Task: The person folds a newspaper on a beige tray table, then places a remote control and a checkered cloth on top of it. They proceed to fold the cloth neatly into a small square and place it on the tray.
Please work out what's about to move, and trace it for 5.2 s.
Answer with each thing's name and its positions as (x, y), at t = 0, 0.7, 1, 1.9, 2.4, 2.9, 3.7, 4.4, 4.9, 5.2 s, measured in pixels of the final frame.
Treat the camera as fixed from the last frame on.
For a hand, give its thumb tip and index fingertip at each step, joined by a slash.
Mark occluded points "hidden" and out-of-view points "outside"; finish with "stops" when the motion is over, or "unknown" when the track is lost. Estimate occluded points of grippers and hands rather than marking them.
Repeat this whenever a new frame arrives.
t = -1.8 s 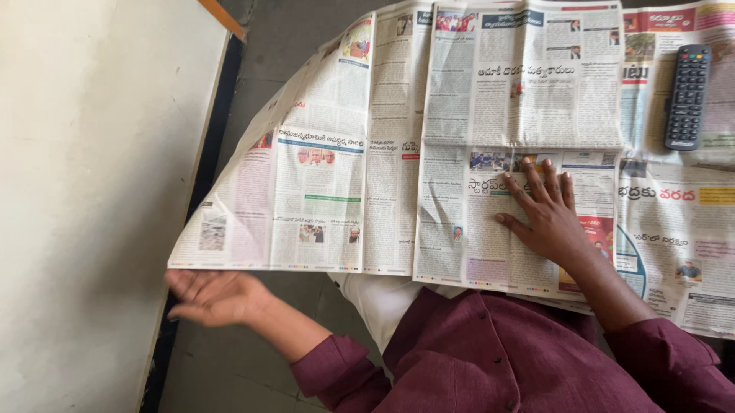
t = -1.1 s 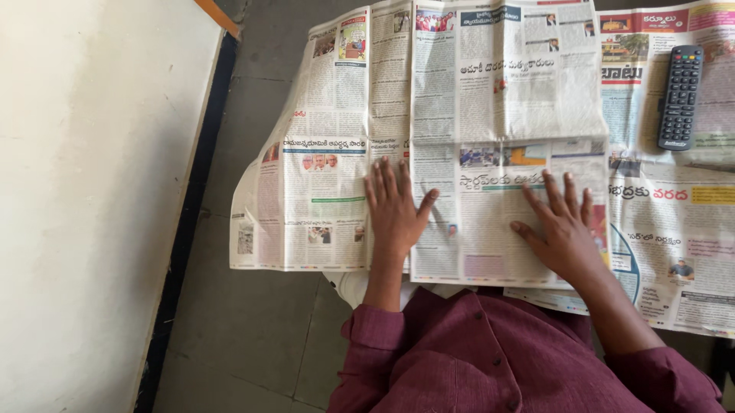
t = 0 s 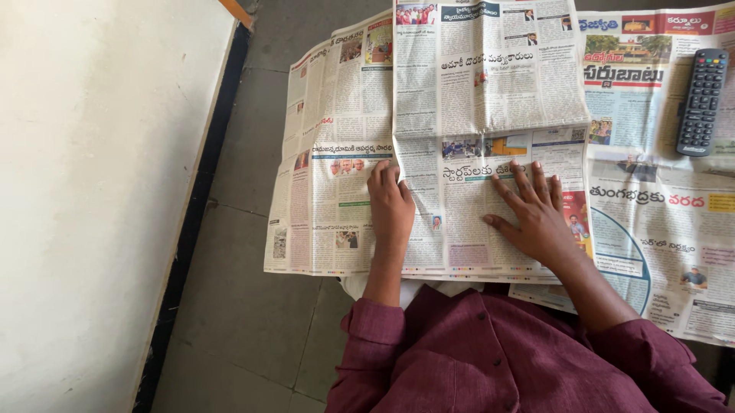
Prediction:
left hand: (403, 182)/(397, 169) (498, 238)/(480, 193) (504, 254)/(482, 196) (505, 268)/(503, 259) (498, 251)/(493, 248) (499, 248)/(492, 246) (456, 219)/(464, 211) (333, 239)/(305, 227) (299, 254)/(269, 247) (300, 237)/(259, 247)
right hand: (485, 220)/(494, 177) (495, 220)/(504, 179) (531, 212)/(549, 172) (583, 182)/(568, 167) (656, 168)/(605, 158) (650, 169)/(610, 158) (610, 169)/(611, 172) (517, 202)/(533, 167) (513, 203)/(531, 167) (514, 201)/(546, 167)

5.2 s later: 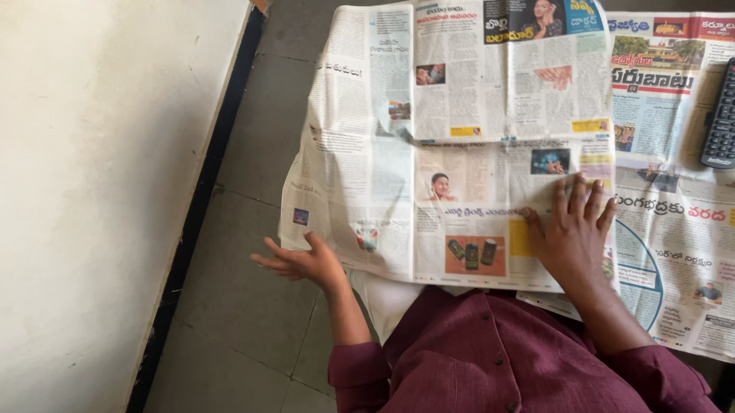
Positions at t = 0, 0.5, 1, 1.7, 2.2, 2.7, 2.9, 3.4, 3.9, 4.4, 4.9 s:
large main newspaper: (419, 143) (437, 150) (441, 144) (421, 144) (422, 144) (430, 144) (437, 143) (435, 145) (433, 144) (438, 141) (441, 142)
left hand: (307, 233)/(265, 241) (460, 209)/(426, 162) (405, 150)/(345, 135) (298, 189)/(273, 168) (427, 194)/(400, 163) (457, 206)/(436, 168) stops
right hand: (528, 211)/(564, 178) (491, 180)/(504, 140) (490, 175)/(506, 138) (489, 176)/(505, 138) (492, 173)/(508, 135) (492, 171)/(508, 133) (493, 170)/(510, 132) (571, 152)/(622, 135) (587, 138)/(607, 135) (599, 140)/(623, 132) (599, 144)/(620, 133)

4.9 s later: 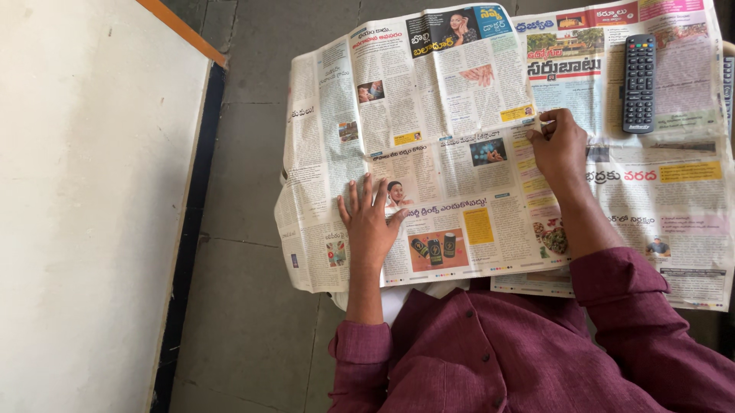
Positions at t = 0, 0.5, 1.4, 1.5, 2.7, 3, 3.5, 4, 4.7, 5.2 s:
black remote with rounded ends: (639, 84) (639, 84) (492, 120) stops
left hand: (408, 213)/(384, 180) (404, 212)/(400, 179) (407, 213)/(416, 186) (439, 210)/(445, 188) (493, 217)/(480, 186) stops
right hand: (529, 134)/(545, 121) (578, 117)/(619, 98) (491, 156)/(533, 116) (559, 146)/(611, 114) outside outside (691, 136)/(679, 131) (659, 148)/(661, 150) (692, 133)/outside (733, 130)/outside

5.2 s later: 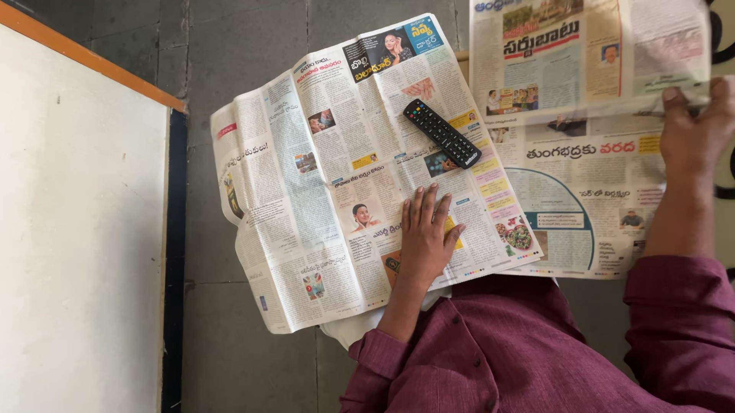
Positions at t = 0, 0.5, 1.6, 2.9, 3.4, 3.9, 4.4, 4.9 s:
newspaper supplement with blue circle graphic: (580, 126) (605, 119) (408, 158) (406, 169) (395, 160) (415, 162) (407, 158) (409, 158)
black remote with rounded ends: (442, 133) (442, 133) hidden (566, 114) stops
left hand: (463, 226)/(446, 195) (463, 226)/(447, 195) (346, 205)/(340, 191) (348, 215)/(335, 191) (333, 206)/(322, 185) (361, 216)/(350, 190) (368, 213)/(342, 189) (393, 225)/(377, 202)
right hand: (671, 99)/(689, 84) (682, 62)/(684, 47) (460, 82)/(463, 74) (545, 159)/(544, 139) (522, 205)/(516, 212) (495, 197)/(520, 151) (488, 196)/(512, 153) (492, 198)/(518, 167)

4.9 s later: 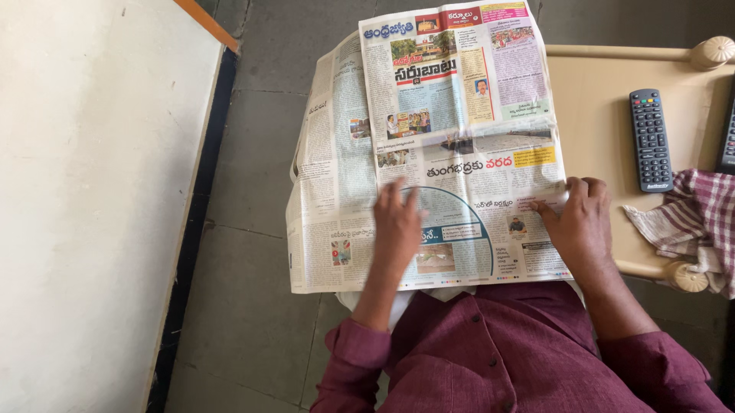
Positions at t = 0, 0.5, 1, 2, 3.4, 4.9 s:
large main newspaper: (339, 172) (339, 172) (339, 172) (339, 172) (341, 172) (438, 158)
left hand: (427, 211)/(418, 185) (490, 243)/(480, 209) (506, 225)/(487, 206) (412, 199)/(397, 185) (440, 204)/(406, 165) (370, 185)/(362, 173)
right hand: (536, 208)/(571, 182) (540, 207)/(564, 207) (508, 222)/(499, 197) (531, 179)/(544, 147) (529, 118)/(551, 101) (508, 162)/(522, 134)

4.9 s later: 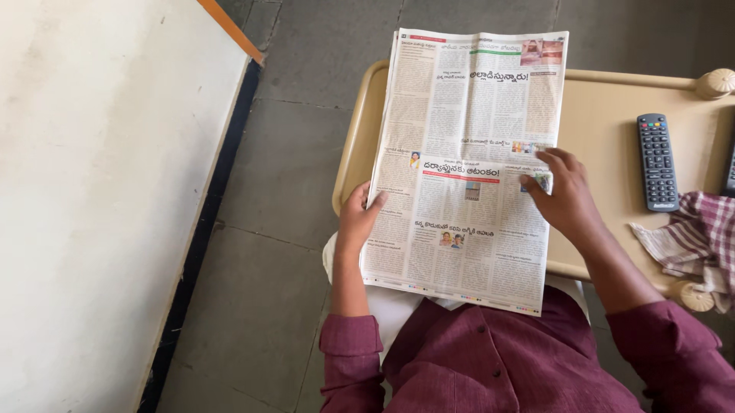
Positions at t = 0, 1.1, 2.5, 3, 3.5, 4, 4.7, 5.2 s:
large main newspaper: (462, 170) (487, 180) (481, 150) (492, 209) (508, 224) (503, 224) (500, 227) (472, 146)
left hand: (386, 192)/(378, 180) (422, 180)/(404, 165) (400, 120)/(401, 112) (397, 183)/(391, 177) (406, 207)/(423, 204) (494, 197)/(498, 172) (468, 169)/(460, 161) (406, 153)/(404, 153)
right hand: (524, 180)/(540, 155) (520, 192)/(540, 161) (463, 198)/(464, 169) (528, 180)/(530, 163) (602, 183)/(609, 174) (505, 215)/(521, 176) (510, 217)/(525, 183) (515, 218)/(526, 192)

